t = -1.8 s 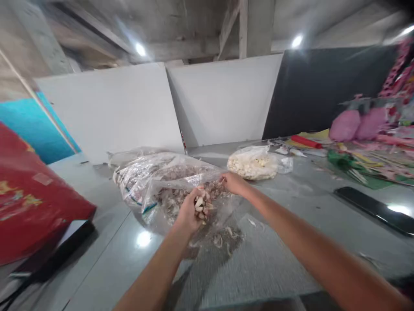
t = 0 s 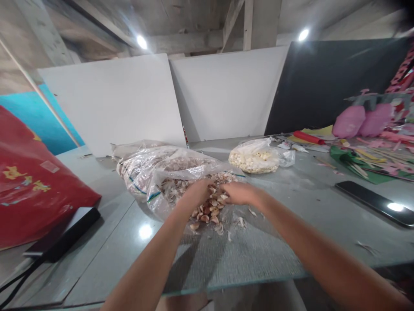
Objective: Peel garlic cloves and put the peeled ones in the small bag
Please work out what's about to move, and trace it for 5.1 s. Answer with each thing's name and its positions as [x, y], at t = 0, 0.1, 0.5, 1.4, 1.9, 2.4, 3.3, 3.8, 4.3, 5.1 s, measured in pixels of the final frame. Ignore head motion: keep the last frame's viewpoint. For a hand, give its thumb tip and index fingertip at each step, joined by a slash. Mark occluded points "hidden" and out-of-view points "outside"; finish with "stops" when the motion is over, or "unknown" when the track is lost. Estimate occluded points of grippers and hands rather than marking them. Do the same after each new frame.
right hand: [225, 202]/[220, 196] [229, 194]/[224, 194] [230, 195]/[227, 194] [218, 193]/[213, 192] [219, 188]/[220, 186] [216, 193]/[218, 190] [216, 190]/[213, 192] stops

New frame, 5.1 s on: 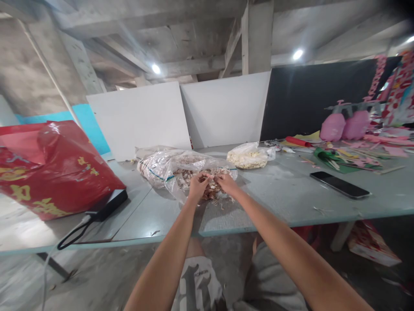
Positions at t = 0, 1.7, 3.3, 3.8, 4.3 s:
left hand: [213, 177]/[210, 178] [218, 183]/[217, 180] [202, 181]/[208, 180] [203, 181]/[208, 177] [214, 148]/[217, 148]

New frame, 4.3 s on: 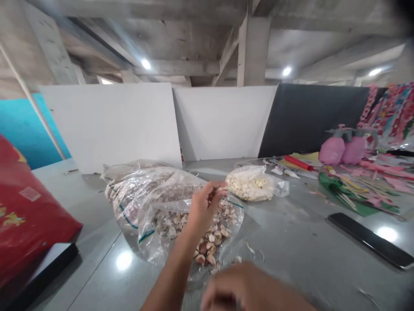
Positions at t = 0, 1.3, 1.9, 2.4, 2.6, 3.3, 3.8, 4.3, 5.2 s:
left hand: [222, 192]/[223, 187] [214, 220]/[215, 215] [214, 219]/[214, 214] [213, 219]/[212, 216] [215, 222]/[213, 218] [211, 216]/[211, 208] [212, 218]/[212, 212] [214, 218]/[215, 209] [212, 217]/[213, 214]

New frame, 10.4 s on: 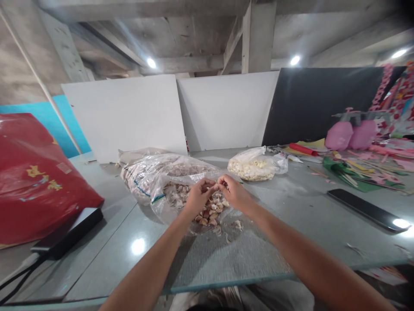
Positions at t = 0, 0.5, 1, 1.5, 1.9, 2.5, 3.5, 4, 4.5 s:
single garlic clove: [215, 186] [213, 183] [201, 175] [213, 183] [214, 182] [215, 183] [215, 183] [212, 180] [216, 184]
left hand: [218, 187]/[215, 185] [215, 185]/[215, 182] [203, 176]/[205, 172] [214, 185]/[214, 183] [212, 185]/[214, 183] [214, 187]/[215, 186] [215, 186]/[215, 185] [211, 181]/[213, 182] [215, 186]/[215, 186]

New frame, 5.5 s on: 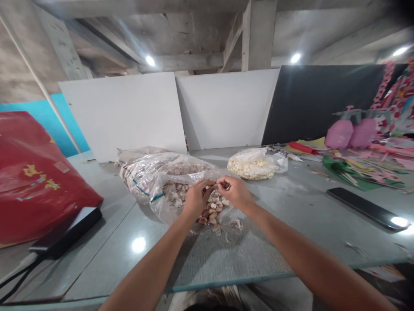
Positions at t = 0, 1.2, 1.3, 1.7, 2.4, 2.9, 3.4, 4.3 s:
single garlic clove: [215, 184] [203, 176] [203, 176] [214, 182] stops
left hand: [215, 187]/[218, 183] [204, 177]/[203, 178] [203, 177]/[203, 178] [210, 179]/[210, 180] [215, 183]/[215, 183] stops
right hand: [220, 186]/[216, 186] [225, 181]/[223, 181] [224, 182]/[221, 181] [223, 184]/[216, 186] [221, 186]/[220, 190] [220, 185]/[219, 185] [217, 184]/[220, 183] [217, 185]/[221, 187]

